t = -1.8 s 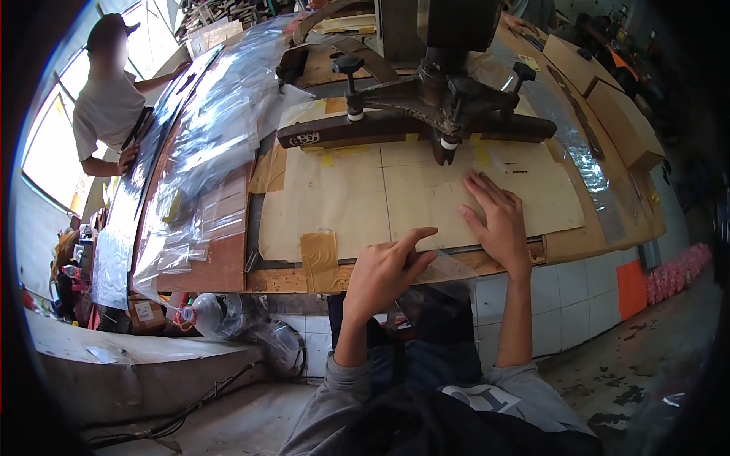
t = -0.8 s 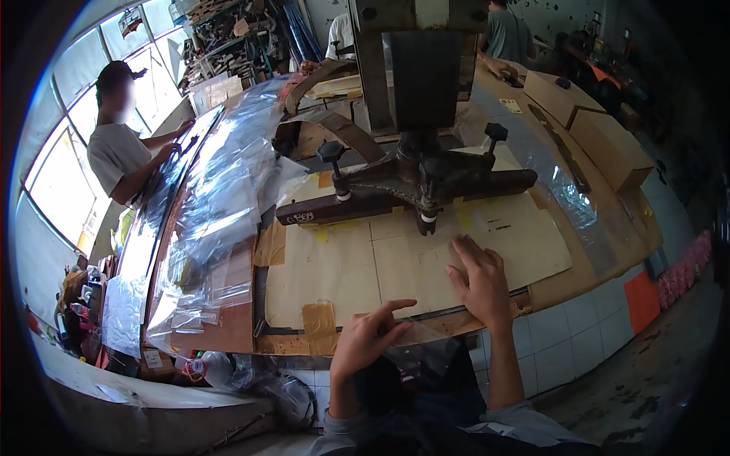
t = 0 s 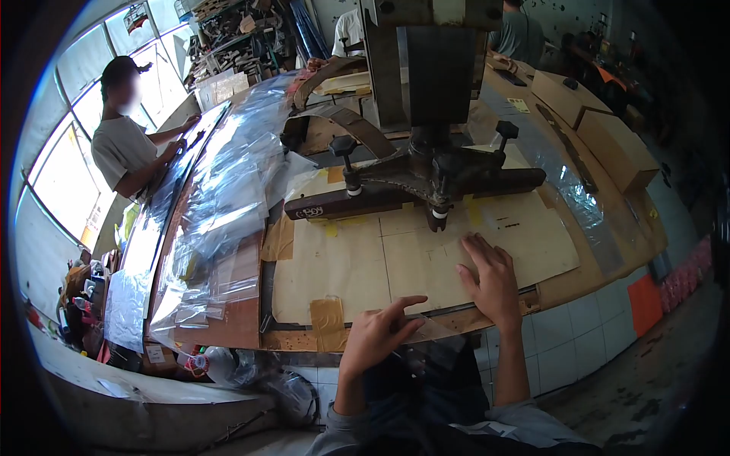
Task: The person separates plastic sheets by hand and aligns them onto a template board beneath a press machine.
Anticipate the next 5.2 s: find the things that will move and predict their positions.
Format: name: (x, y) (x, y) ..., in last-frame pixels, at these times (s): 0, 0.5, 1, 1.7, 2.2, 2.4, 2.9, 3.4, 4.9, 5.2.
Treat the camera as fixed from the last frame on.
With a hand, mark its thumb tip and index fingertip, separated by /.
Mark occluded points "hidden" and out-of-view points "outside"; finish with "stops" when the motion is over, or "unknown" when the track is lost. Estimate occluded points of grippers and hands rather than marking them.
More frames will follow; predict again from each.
clear plastic sheets: (431, 344) (433, 340) (434, 341) (434, 340) (434, 339) (434, 339) (434, 338) (434, 338) (432, 338) (424, 329)

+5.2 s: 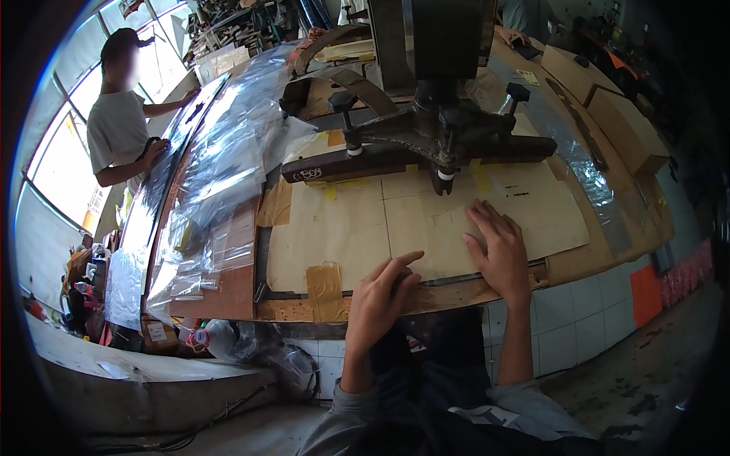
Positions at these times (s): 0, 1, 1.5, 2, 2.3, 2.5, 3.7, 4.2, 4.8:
small clear plastic strip: (448, 215) (449, 211) (453, 230) (448, 220) (440, 196) stops
left hand: (418, 278)/(418, 251) (427, 287)/(427, 279) (426, 287)/(427, 278) (422, 282)/(420, 275) stops
right hand: (468, 236)/(474, 210) (469, 218)/(470, 195) (471, 226)/(466, 212) (465, 251)/(466, 221) (462, 207)/(460, 181) (460, 205)/(462, 181) (453, 219)/(459, 192) stops

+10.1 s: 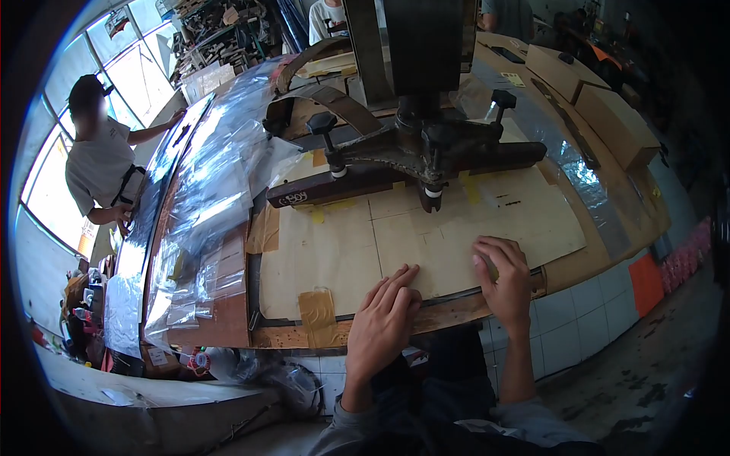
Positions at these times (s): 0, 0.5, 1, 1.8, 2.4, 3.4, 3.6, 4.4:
small clear plastic strip: (431, 210) (431, 210) (431, 210) (431, 210) (431, 210) (435, 214) (444, 232) (440, 256)

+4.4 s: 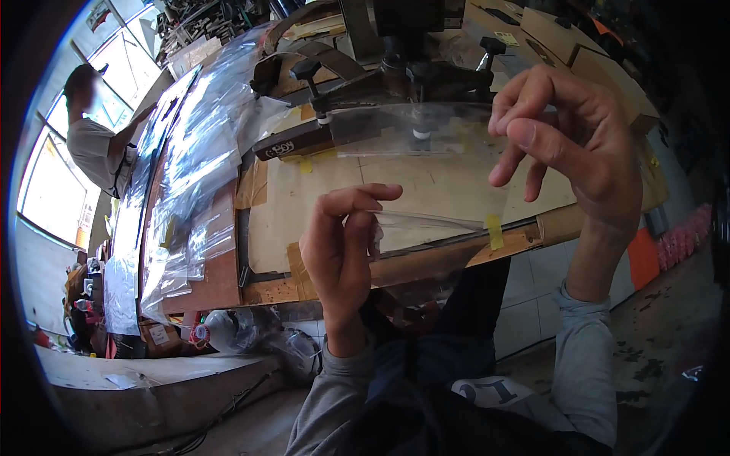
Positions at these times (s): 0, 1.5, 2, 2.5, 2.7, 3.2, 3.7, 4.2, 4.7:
small clear plastic strip: (408, 130) (394, 127) (388, 129) (338, 114) (250, 126) (146, 177) (147, 167) (153, 163) (141, 165)
clear plastic sheets: (428, 242) (433, 257) (423, 250) (389, 241) (317, 244) (196, 236) (194, 220) (196, 216) (173, 211)
left hand: (356, 210)/(368, 209) (361, 217)/(370, 215) (350, 215)/(360, 213) (311, 214)/(321, 212) (240, 222)/(250, 219) (153, 237)/(155, 229) (155, 228)/(155, 216) (151, 227)/(154, 213) (141, 227)/(141, 214)
right hand: (515, 126)/(517, 133) (529, 117)/(521, 120) (515, 111)/(505, 120) (457, 125)/(431, 124) (320, 110)/(304, 123) (150, 158)/(156, 176) (159, 152)/(154, 163) (154, 150)/(160, 160) (146, 163)/(149, 171)

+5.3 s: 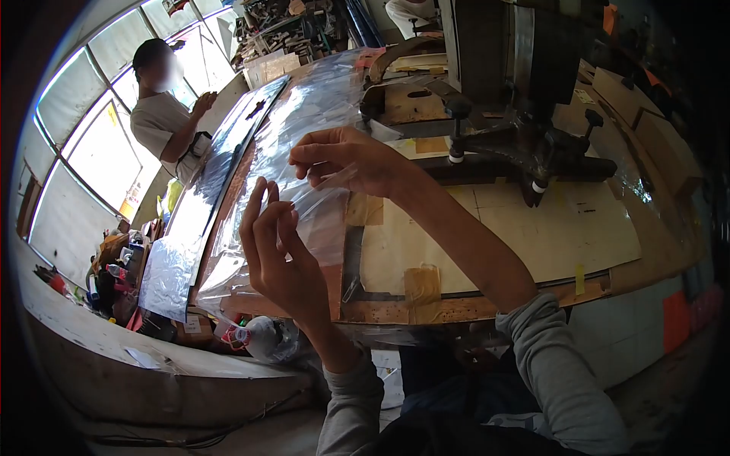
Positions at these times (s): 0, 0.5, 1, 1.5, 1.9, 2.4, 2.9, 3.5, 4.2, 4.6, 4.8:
small clear plastic strip: (270, 150) (272, 151) (273, 150) (273, 148) (277, 144) (398, 155) (572, 210) (568, 209) (534, 196) (540, 198) (539, 198)
clear plastic sheets: (325, 207) (326, 207) (327, 205) (326, 205) (328, 204) (276, 168) (312, 229) stops
left hand: (280, 214)/(284, 200) (280, 215)/(283, 200) (282, 213)/(285, 199) (280, 212)/(282, 198) (279, 210)/(283, 196) (241, 143)/(245, 133) (292, 180)/(280, 173) (275, 171)/(275, 169) stops
right hand: (296, 153)/(291, 161) (293, 156)/(291, 161) (295, 156)/(291, 159) (294, 153)/(291, 158) (298, 150)/(296, 153) (408, 179)/(403, 175) (588, 238)/(590, 226) (584, 235)/(587, 222) (556, 211)/(556, 192) (566, 211)/(563, 200) (566, 209)/(564, 203)

